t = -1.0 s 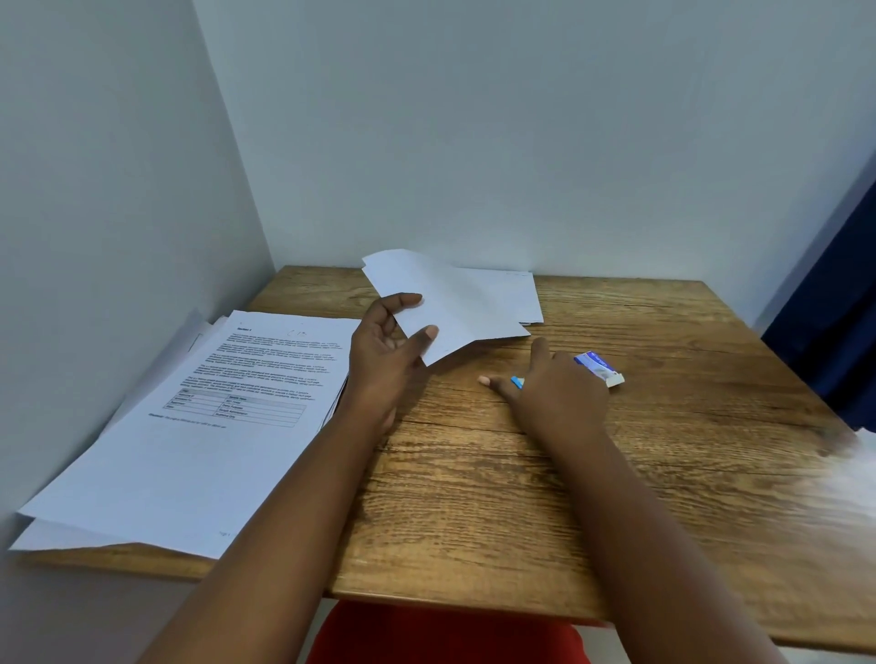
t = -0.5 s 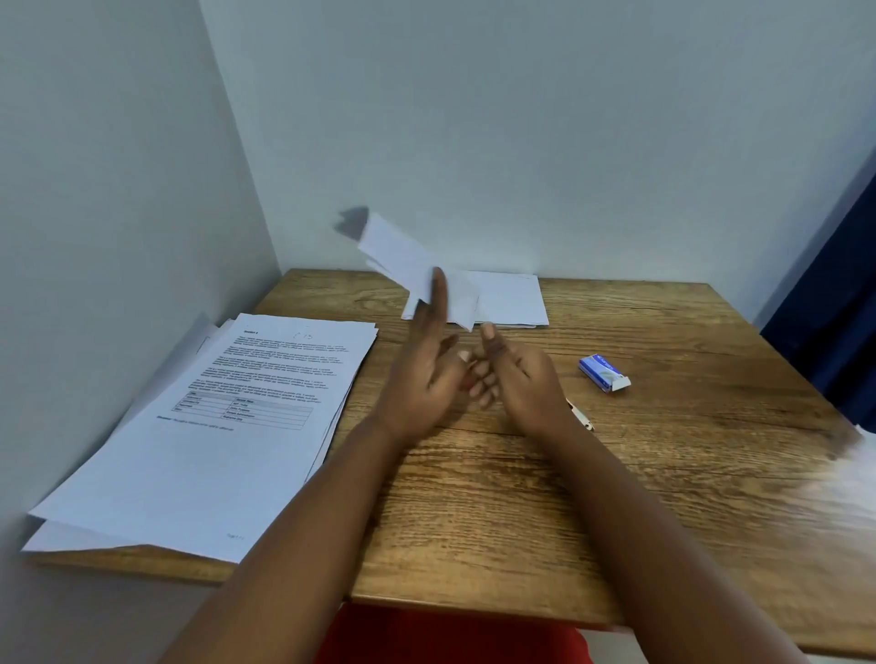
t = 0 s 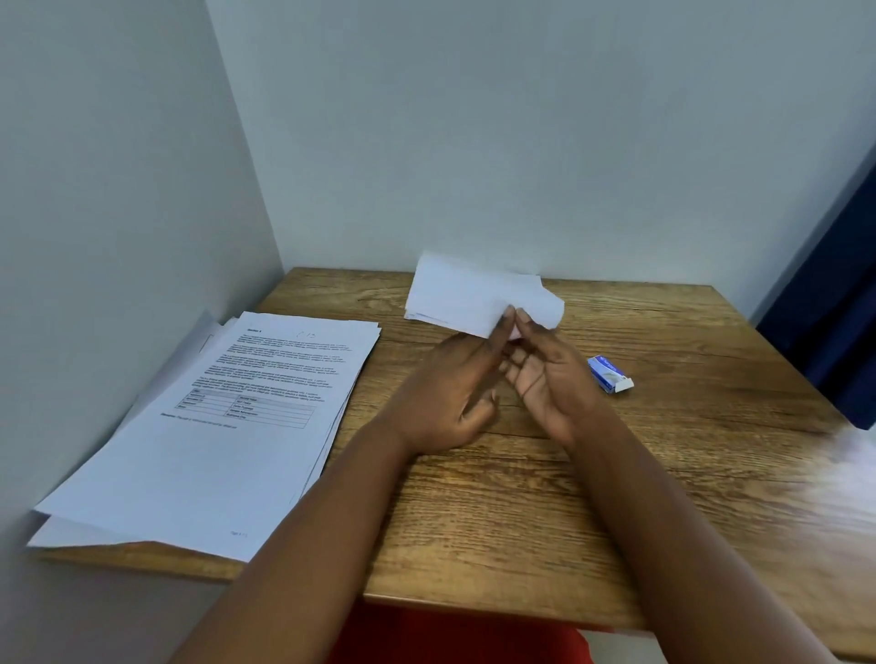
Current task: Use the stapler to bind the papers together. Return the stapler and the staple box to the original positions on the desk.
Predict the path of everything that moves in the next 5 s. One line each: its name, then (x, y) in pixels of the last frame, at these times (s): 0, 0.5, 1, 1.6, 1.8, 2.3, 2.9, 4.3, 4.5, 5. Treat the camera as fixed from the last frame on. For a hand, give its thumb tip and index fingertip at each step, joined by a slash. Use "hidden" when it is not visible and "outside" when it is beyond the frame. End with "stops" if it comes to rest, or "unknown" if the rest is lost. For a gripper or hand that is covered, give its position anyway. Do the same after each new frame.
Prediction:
stapled white paper sheets: (486, 297) (464, 335) (455, 333) (478, 293) stops
small blue and white staple box: (609, 374) (609, 374) (609, 374) hidden hidden hidden (606, 370) (620, 304) stops
left hand: (497, 391)/(508, 306) (379, 284)/(364, 299) (394, 320)/(384, 303) (447, 320)/(428, 298) (445, 320)/(425, 290) (442, 314)/(429, 291) (583, 352)/(580, 342) (580, 330)/(584, 312) (572, 355)/(555, 351) (561, 375)/(546, 390)
right hand: (518, 314)/(505, 302) (523, 340)/(517, 314) (503, 347)/(527, 328) (536, 310)/(534, 285) (529, 315)/(531, 291) (534, 314)/(540, 293) (609, 391)/(612, 362) (607, 342)/(631, 341) (586, 395)/(605, 387) (569, 419)/(579, 412)

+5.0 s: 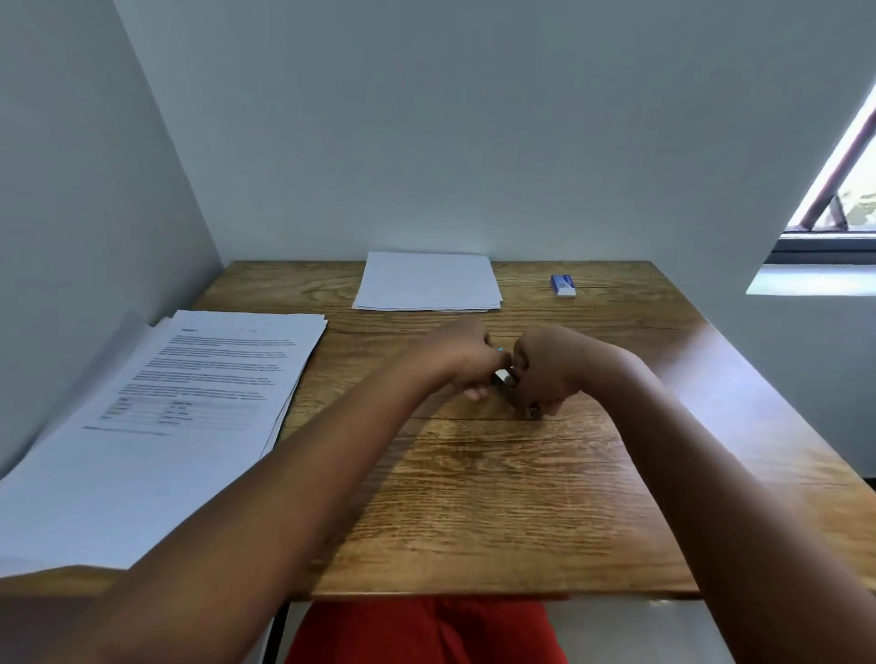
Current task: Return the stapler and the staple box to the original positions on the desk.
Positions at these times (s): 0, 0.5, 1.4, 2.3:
metal stapler with blue tips: (512, 386) (550, 292) (565, 285) (572, 284)
left hand: (508, 356)/(495, 372) (541, 298)/(537, 273) (553, 305)/(562, 289) (505, 282)/(522, 258)
right hand: (516, 398)/(526, 392) (548, 303)/(565, 308) (574, 292)/(583, 295) (554, 298)/(563, 280)

